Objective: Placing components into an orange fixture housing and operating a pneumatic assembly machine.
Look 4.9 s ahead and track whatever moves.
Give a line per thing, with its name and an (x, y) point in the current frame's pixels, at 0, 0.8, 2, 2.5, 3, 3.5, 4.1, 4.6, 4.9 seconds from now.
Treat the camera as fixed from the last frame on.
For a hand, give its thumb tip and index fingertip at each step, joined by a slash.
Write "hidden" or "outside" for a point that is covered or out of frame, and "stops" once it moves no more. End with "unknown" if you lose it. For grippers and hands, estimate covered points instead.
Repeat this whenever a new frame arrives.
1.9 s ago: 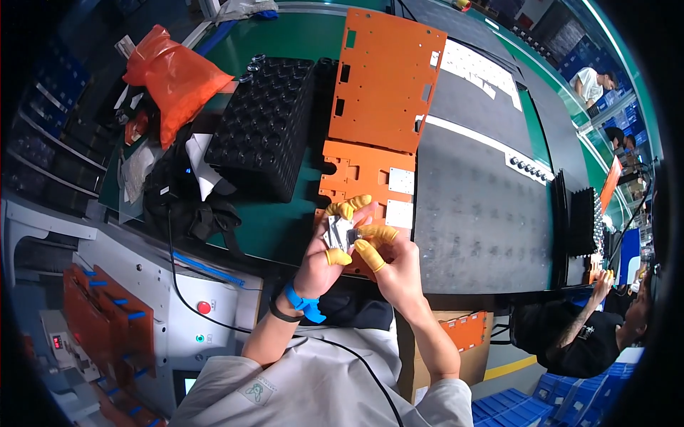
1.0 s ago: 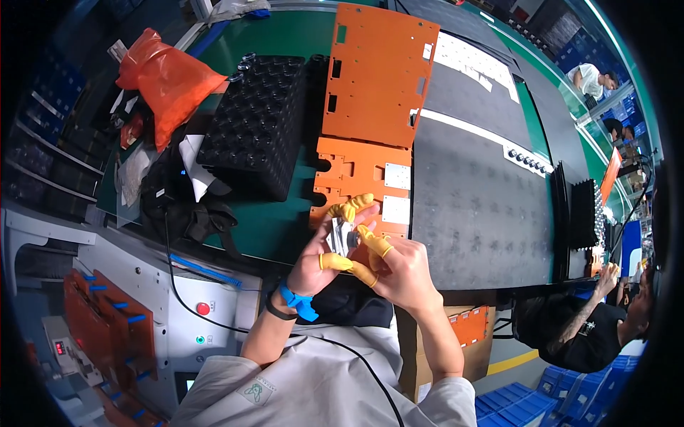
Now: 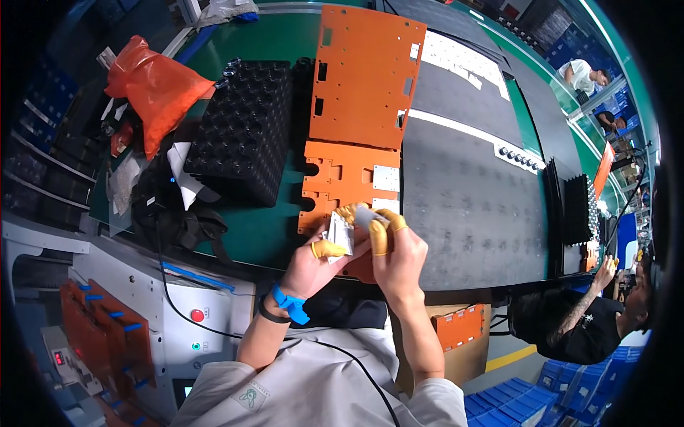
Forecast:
white square plate with black knob: (367, 218) (369, 246) hidden hidden (392, 246) stops
stack of white square plates: (339, 236) (323, 235) (347, 236) (343, 230) (315, 234) (319, 239) (326, 241) stops
white square plate: hidden hidden hidden hidden (344, 232) (348, 237) (354, 242) (358, 248) (358, 246)
black round knob: hidden hidden hidden (231, 84) (359, 228) (364, 237) (369, 244) (368, 252) (367, 250)
left hand: (331, 242)/(351, 206) (309, 242)/(332, 202) (338, 224)/(355, 217) (338, 228)/(351, 214) (324, 230)/(342, 204) (335, 247)/(340, 210) (344, 252)/(348, 212) (346, 255)/(356, 218) (346, 252)/(356, 217)
right hand: (373, 224)/(382, 212) (388, 244)/(387, 264) (234, 95)/(252, 82) (224, 88)/(249, 77) (361, 237)/(365, 222) (371, 245)/(362, 230) (376, 252)/(370, 229) (373, 261)/(374, 248) (380, 260)/(376, 248)

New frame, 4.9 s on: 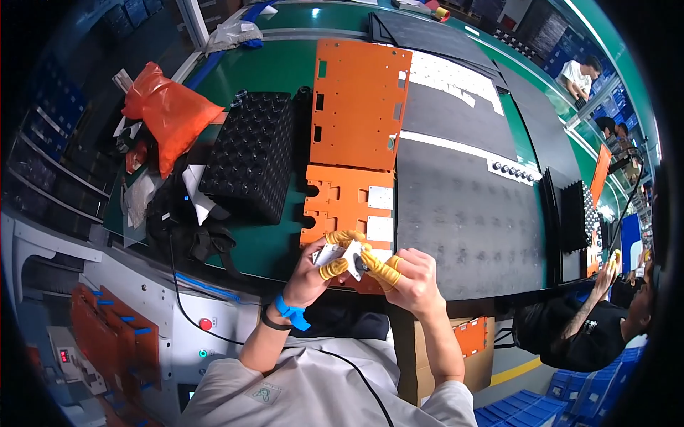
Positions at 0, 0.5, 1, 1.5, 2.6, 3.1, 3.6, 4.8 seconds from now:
stack of white square plates: (326, 255) (321, 261) (350, 291) (312, 262) hidden hidden hidden hidden
white square plate: (353, 259) (347, 257) (385, 262) (350, 258) (290, 241) (321, 207) (316, 198) (321, 199)
left hand: (340, 264)/(351, 234) (338, 260)/(339, 232) (379, 276)/(370, 243) (332, 250)/(336, 245) (277, 237)/(278, 239) (305, 213)/(299, 210) (302, 207)/(295, 202) (307, 199)/(301, 203)
right hand: (374, 272)/(369, 261) (349, 273)/(365, 256) (365, 254)/(381, 232) (340, 265)/(347, 240) (314, 258)/(307, 232) (344, 269)/(344, 243) (347, 271)/(345, 250) (335, 245)/(331, 215)

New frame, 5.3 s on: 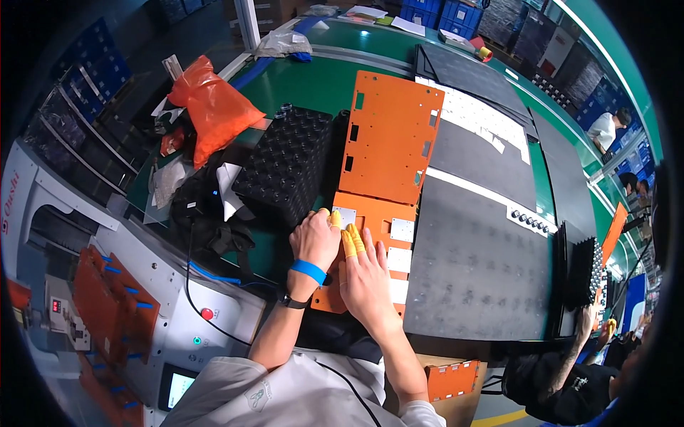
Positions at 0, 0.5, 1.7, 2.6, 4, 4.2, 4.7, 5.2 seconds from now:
white square plate: (344, 218) (346, 218) (346, 218) (354, 263) (359, 273) stops
left hand: (333, 218)/(325, 220) (334, 222)/(328, 215) (330, 219)/(326, 216) (340, 256)/(363, 267) (344, 273)/(353, 278) (341, 275)/(350, 280) (335, 279)/(350, 279) (341, 270)/(349, 276)
right hand: (346, 264)/(349, 234) (344, 269)/(351, 237) (346, 263)/(352, 236) (356, 277)/(371, 256) (357, 287)/(370, 267) (356, 290)/(366, 272) (352, 288)/(364, 273) (355, 286)/(364, 266)

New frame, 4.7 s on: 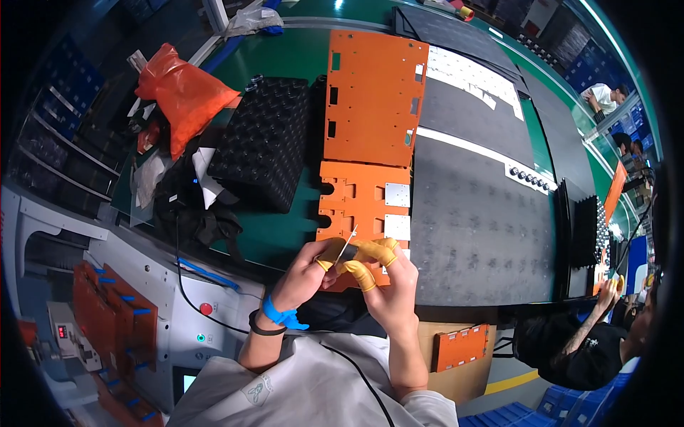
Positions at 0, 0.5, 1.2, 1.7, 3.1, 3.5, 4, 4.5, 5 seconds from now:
stack of white square plates: hidden hidden hidden hidden (286, 257) (265, 259) (257, 263) (274, 272) (302, 275)
white square plate: (346, 246) (350, 249) (334, 185) stops
white square plate: hidden hidden hidden hidden hidden hidden (225, 250) (261, 259) (318, 264)
black round knob: hidden hidden hidden hidden hidden (264, 80) (255, 147) (321, 266) (342, 269)
left hand: (330, 255)/(346, 254) (334, 246)/(345, 251) (319, 193)/(314, 187) (311, 195)/(308, 189) (305, 269)/(298, 232) (273, 261)/(283, 241) (254, 257)/(283, 231) (300, 288)/(301, 234) (339, 287)/(331, 242)
right hand: (349, 264)/(360, 246) (351, 262)/(359, 239) (359, 248)/(360, 227) (358, 251)/(359, 230) (290, 121)/(292, 105) (256, 89)/(278, 79) (249, 162)/(259, 136) (320, 275)/(320, 257) (342, 278)/(346, 258)

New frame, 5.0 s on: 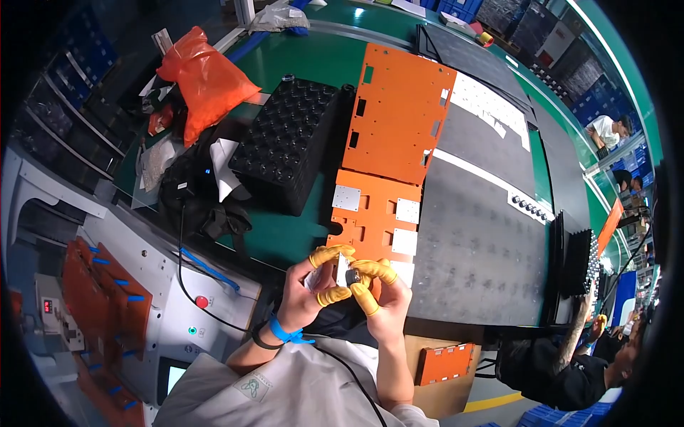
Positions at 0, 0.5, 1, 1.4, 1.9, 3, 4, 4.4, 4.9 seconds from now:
stack of white square plates: (313, 279) (314, 275) (321, 294) (300, 258) hidden (294, 245) hidden hidden (271, 258)
white square plate: (343, 270) (350, 264) (371, 287) (337, 249) (336, 229) stops
black round knob: (289, 79) (289, 79) (289, 79) (289, 79) (289, 79) (289, 79) (294, 78) (297, 78) (304, 110)
left hand: (349, 293)/(344, 249) (359, 283)/(351, 246) (352, 295)/(353, 283) (329, 246)/(323, 242) (325, 227)/(313, 233) (307, 238)/(302, 235) (296, 259)/(290, 257) (297, 259)/(291, 257) (287, 248)/(306, 242)
right hand: (350, 285)/(356, 267) (348, 294)/(362, 266) (353, 290)/(366, 275) (345, 281)/(362, 257) (350, 278)/(359, 259) (334, 239)/(340, 209) (262, 107)/(280, 73) (266, 100)/(287, 74) (274, 185)/(288, 111)

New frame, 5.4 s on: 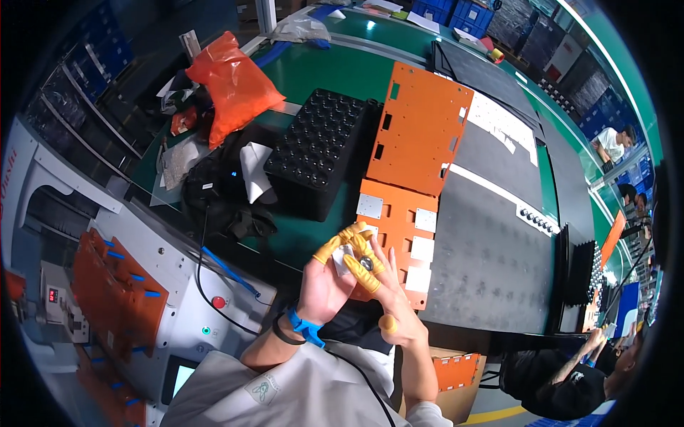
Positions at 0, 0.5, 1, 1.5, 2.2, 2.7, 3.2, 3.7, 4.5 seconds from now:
stack of white square plates: (342, 259) (345, 264) (348, 267) (348, 268) (357, 275) (357, 274) (352, 276) (344, 279) (360, 277)
black round knob: (367, 264) (378, 257) (375, 257) (378, 264) (365, 270) (364, 273) (359, 278) (350, 280) (366, 275)
left hand: (329, 238)/(358, 225) (367, 262)/(375, 253) (373, 264)/(375, 252) (356, 251)/(376, 248) (349, 251)/(381, 243) (350, 253)/(380, 243) (347, 258)/(376, 247) (342, 259)/(370, 249) (356, 259)/(380, 245)
right hand: (385, 328)/(348, 258) (350, 310)/(359, 262) (380, 272)/(385, 256) (378, 275)/(390, 261) (370, 278)/(370, 263) (368, 283)/(371, 267) (364, 288)/(366, 271) (359, 291)/(358, 276) (366, 286)/(370, 272)

